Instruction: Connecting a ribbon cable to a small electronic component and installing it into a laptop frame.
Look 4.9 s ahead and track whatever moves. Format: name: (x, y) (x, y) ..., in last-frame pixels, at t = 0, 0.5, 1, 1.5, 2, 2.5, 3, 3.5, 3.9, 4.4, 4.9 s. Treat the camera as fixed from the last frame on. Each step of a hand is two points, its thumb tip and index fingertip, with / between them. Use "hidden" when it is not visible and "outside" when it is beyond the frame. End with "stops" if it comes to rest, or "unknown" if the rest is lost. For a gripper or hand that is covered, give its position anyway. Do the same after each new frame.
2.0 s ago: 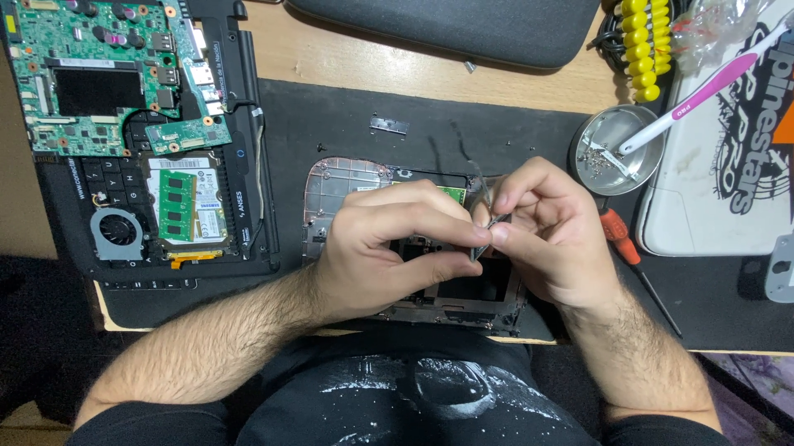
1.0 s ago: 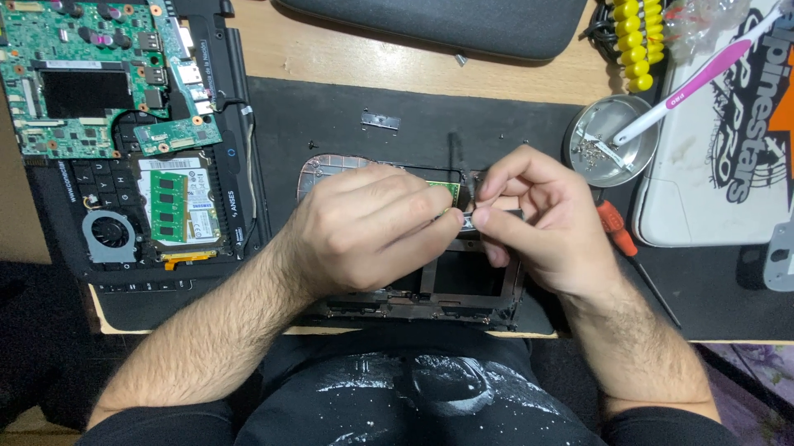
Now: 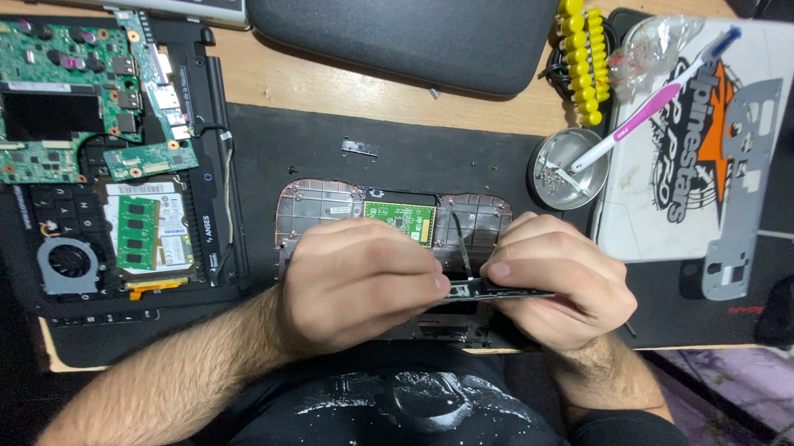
thin black electronic module with ribbon cable: (469, 290) (457, 298) (455, 301) (456, 302) (464, 303) (465, 312) (465, 312) (469, 315) (461, 303) stops
left hand: (434, 297)/(447, 289) (416, 325)/(435, 313) (413, 332)/(434, 318) (410, 330)/(432, 317) (412, 317)/(436, 308) (411, 323)/(435, 313) (410, 326)/(436, 317) (416, 317)/(436, 312) (410, 313)/(440, 302) (412, 310)/(439, 299) (414, 300)/(439, 293)
right hand: (490, 291)/(496, 267) (473, 272)/(481, 266) (470, 276)/(479, 266) (474, 283)/(482, 265) (491, 306)/(505, 282) (483, 317)/(506, 291) (486, 317)/(506, 288) (484, 330)/(506, 301) (462, 314)/(487, 294) (459, 305)/(474, 293) (471, 305)/(474, 300)

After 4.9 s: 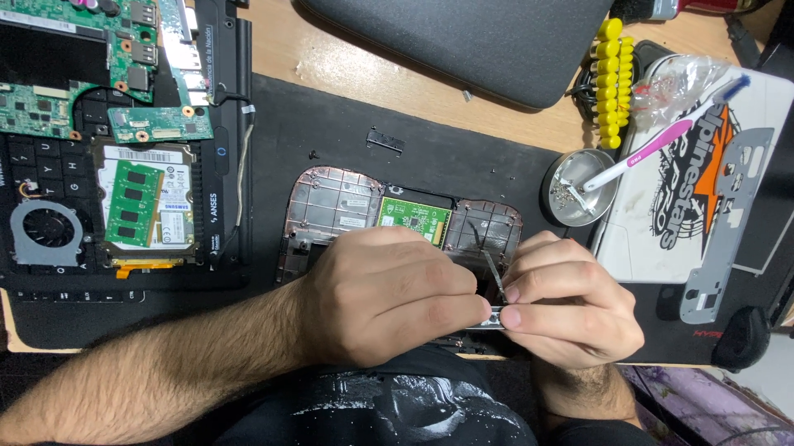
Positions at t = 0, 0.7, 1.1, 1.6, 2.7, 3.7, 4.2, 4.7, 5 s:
thin black electronic module with ribbon cable: (494, 318) (494, 317) (496, 319) (498, 319) (504, 316) (508, 318) (507, 325) (506, 331) (506, 336)
left hand: (462, 311)/(481, 305) (459, 312)/(485, 308) (471, 321)/(486, 307) (489, 334)/(490, 307) (490, 327)/(490, 299) (472, 307)/(493, 302) (472, 322)/(488, 319) (473, 339)/(490, 331) (468, 343)/(488, 337)
right hand: (500, 318)/(504, 313) (501, 313)/(505, 312) (507, 312)/(511, 310) (505, 319)/(513, 322) (505, 319)/(536, 322) (521, 328)/(531, 311) (522, 331)/(532, 316) (515, 329)/(528, 311) (514, 330)/(525, 305)

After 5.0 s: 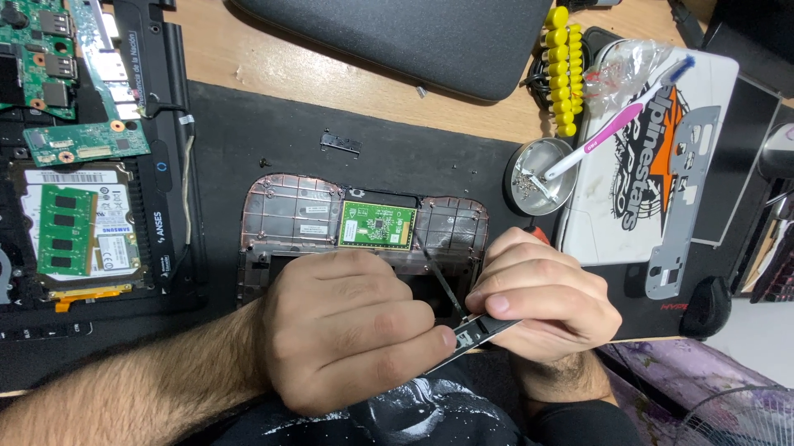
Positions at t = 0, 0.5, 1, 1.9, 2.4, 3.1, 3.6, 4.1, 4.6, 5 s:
thin black electronic module with ribbon cable: (469, 336) (470, 333) (473, 341) (469, 346) (470, 345) (467, 351) stops
left hand: (428, 348)/(450, 340) (434, 344)/(446, 337) (432, 345)/(450, 337) (431, 349)/(443, 344) (429, 352)/(447, 342) (426, 358)/(446, 349) (420, 365)/(444, 356) stops
right hand: (479, 327)/(489, 301) (483, 332)/(494, 307) (486, 344)/(502, 322) (482, 350)/(497, 323) (476, 353)/(496, 325) (481, 357)/(491, 325) (477, 340)/(484, 313) stops

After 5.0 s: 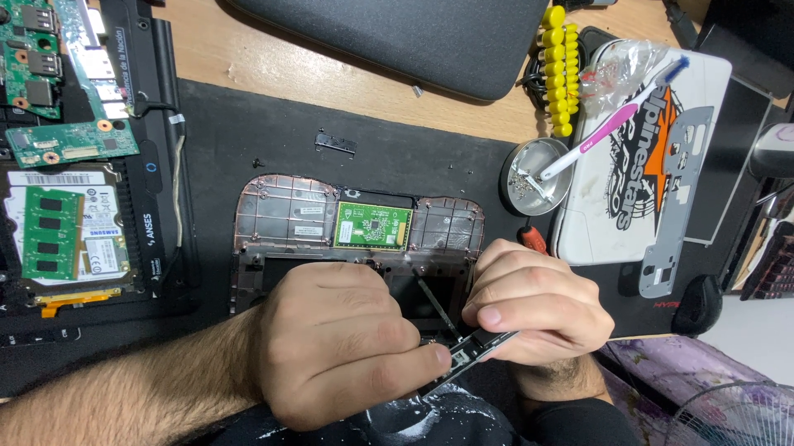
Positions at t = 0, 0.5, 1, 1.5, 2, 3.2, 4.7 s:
left hand: (415, 371)/(444, 358) (423, 370)/(445, 362) (427, 371)/(449, 363) (432, 362)/(442, 353) (435, 362)/(442, 354) (432, 345)/(443, 337) (424, 368)/(445, 357)
right hand: (474, 346)/(480, 312) (481, 350)/(487, 325) (487, 342)/(495, 328) (478, 366)/(499, 340) (481, 370)/(502, 346) (472, 350)/(483, 324) (483, 354)/(479, 330)

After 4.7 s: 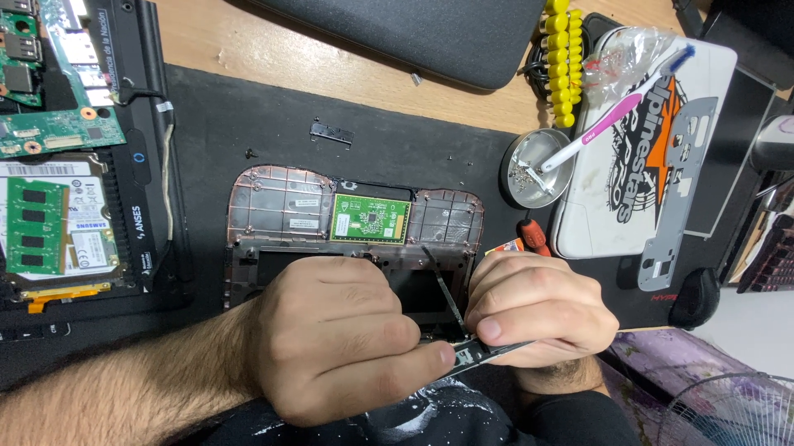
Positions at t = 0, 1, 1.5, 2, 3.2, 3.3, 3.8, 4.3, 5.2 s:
thin black electronic module with ribbon cable: (469, 356) (467, 358) (468, 359) (468, 357) (468, 358) (468, 358) (469, 359) (469, 357) (457, 330)
left hand: (425, 366)/(446, 355) (422, 366)/(448, 355) (420, 368)/(450, 358) (424, 365)/(448, 354) (421, 367)/(449, 355) (422, 366)/(450, 355) (427, 366)/(449, 355) (427, 362)/(448, 351) (420, 326)/(452, 307)
right hand: (484, 351)/(481, 326) (487, 354)/(479, 327) (485, 357)/(480, 330) (477, 354)/(481, 334) (478, 358)/(479, 332) (481, 358)/(479, 330) (492, 355)/(479, 338) (492, 349)/(479, 335) (452, 340)/(467, 330)

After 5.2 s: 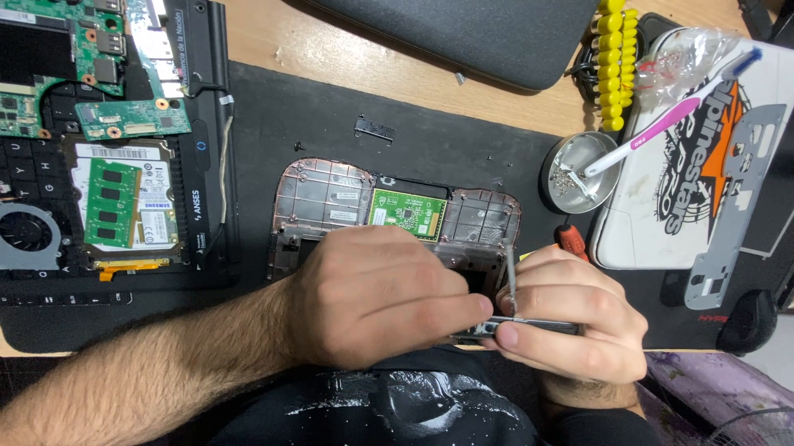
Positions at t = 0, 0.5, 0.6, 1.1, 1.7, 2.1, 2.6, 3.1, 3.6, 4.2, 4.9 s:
thin black electronic module with ribbon cable: (489, 328) (490, 323) (489, 322) (493, 315) (497, 310) (502, 312) (499, 310) (496, 307) (500, 302) (499, 300) (502, 306)
left hand: (455, 319)/(485, 305) (474, 331)/(487, 307) (475, 331)/(489, 307) (471, 322)/(485, 303) (474, 321)/(485, 302) (468, 323)/(484, 304) (472, 322)/(481, 305) (464, 324)/(478, 309) (475, 301)/(472, 294) (479, 310)/(474, 297) (474, 307)/(478, 305)
right hand: (483, 340)/(498, 330) (500, 327)/(505, 324) (500, 326)/(505, 324) (506, 318)/(503, 321) (503, 321)/(505, 318) (473, 314)/(528, 321) (481, 317)/(521, 304) (479, 315)/(510, 309) (486, 312)/(521, 288) (490, 312)/(526, 289) (483, 315)/(533, 310)

